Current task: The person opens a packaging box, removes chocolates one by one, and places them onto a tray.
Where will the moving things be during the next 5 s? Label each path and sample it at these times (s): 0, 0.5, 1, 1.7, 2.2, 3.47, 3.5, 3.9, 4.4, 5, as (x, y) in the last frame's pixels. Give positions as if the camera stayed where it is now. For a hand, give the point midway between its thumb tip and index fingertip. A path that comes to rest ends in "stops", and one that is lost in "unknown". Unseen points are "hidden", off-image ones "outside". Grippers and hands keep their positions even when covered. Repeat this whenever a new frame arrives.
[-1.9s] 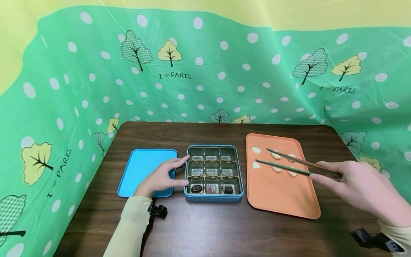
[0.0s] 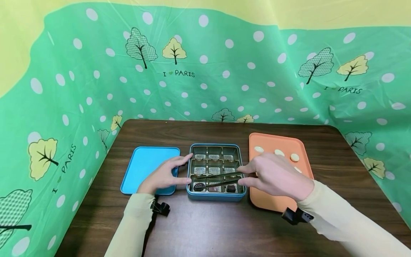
metal tongs: (228, 178) (223, 177) (215, 179) (219, 179) (221, 180) (266, 166) (268, 166) (288, 166) (299, 176) (300, 179)
oval dark chocolate: (200, 186) (200, 186) (200, 186) (200, 186) (198, 187) (229, 165) (231, 165) (249, 165) (261, 175) (262, 182)
right hand: (245, 182) (237, 180) (235, 182) (235, 185) (236, 183) (284, 170) (286, 170) (307, 170) (317, 182) (317, 184)

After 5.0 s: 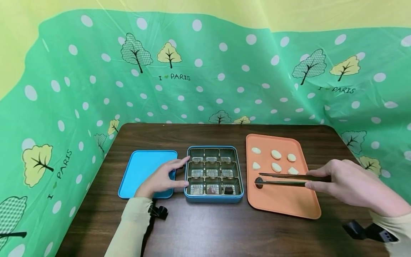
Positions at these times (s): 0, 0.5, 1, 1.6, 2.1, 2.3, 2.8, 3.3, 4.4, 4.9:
metal tongs: (295, 179) (293, 176) (287, 174) (261, 178) (245, 182) (239, 181) (235, 182) (235, 182) (240, 182) (252, 180)
triangular brown chocolate: (213, 191) (213, 191) (213, 191) (213, 191) (213, 191) (213, 191) (213, 191) (212, 189) (213, 185) (218, 180)
right hand: (312, 183) (311, 178) (306, 176) (280, 179) (263, 184) (261, 186) (256, 186) (252, 186) (257, 185) (272, 185)

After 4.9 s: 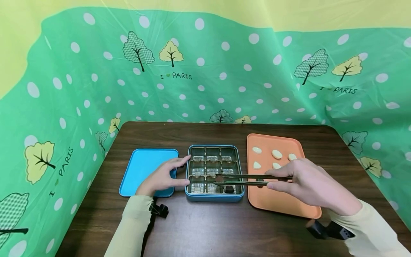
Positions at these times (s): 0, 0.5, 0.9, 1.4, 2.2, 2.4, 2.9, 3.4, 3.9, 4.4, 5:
metal tongs: (253, 180) (286, 177) (308, 182) (316, 188) (316, 186) (313, 184) (281, 182) (266, 183) (258, 184) stops
triangular brown chocolate: (219, 179) (244, 171) (267, 175) (279, 184) stops
right hand: (273, 184) (308, 180) (331, 185) (342, 192) (340, 190) (336, 189) (302, 187) (287, 186) (277, 187) stops

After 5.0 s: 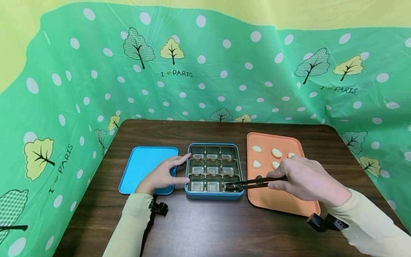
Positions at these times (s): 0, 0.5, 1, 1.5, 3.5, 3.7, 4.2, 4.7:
metal tongs: (256, 183) (261, 182) (274, 179) (297, 179) hidden (343, 183) (337, 162) hidden
square dark chocolate: (230, 186) (232, 185) (239, 179) (258, 176) (294, 186) stops
right hand: (275, 186) (279, 185) (293, 182) (319, 184) unknown

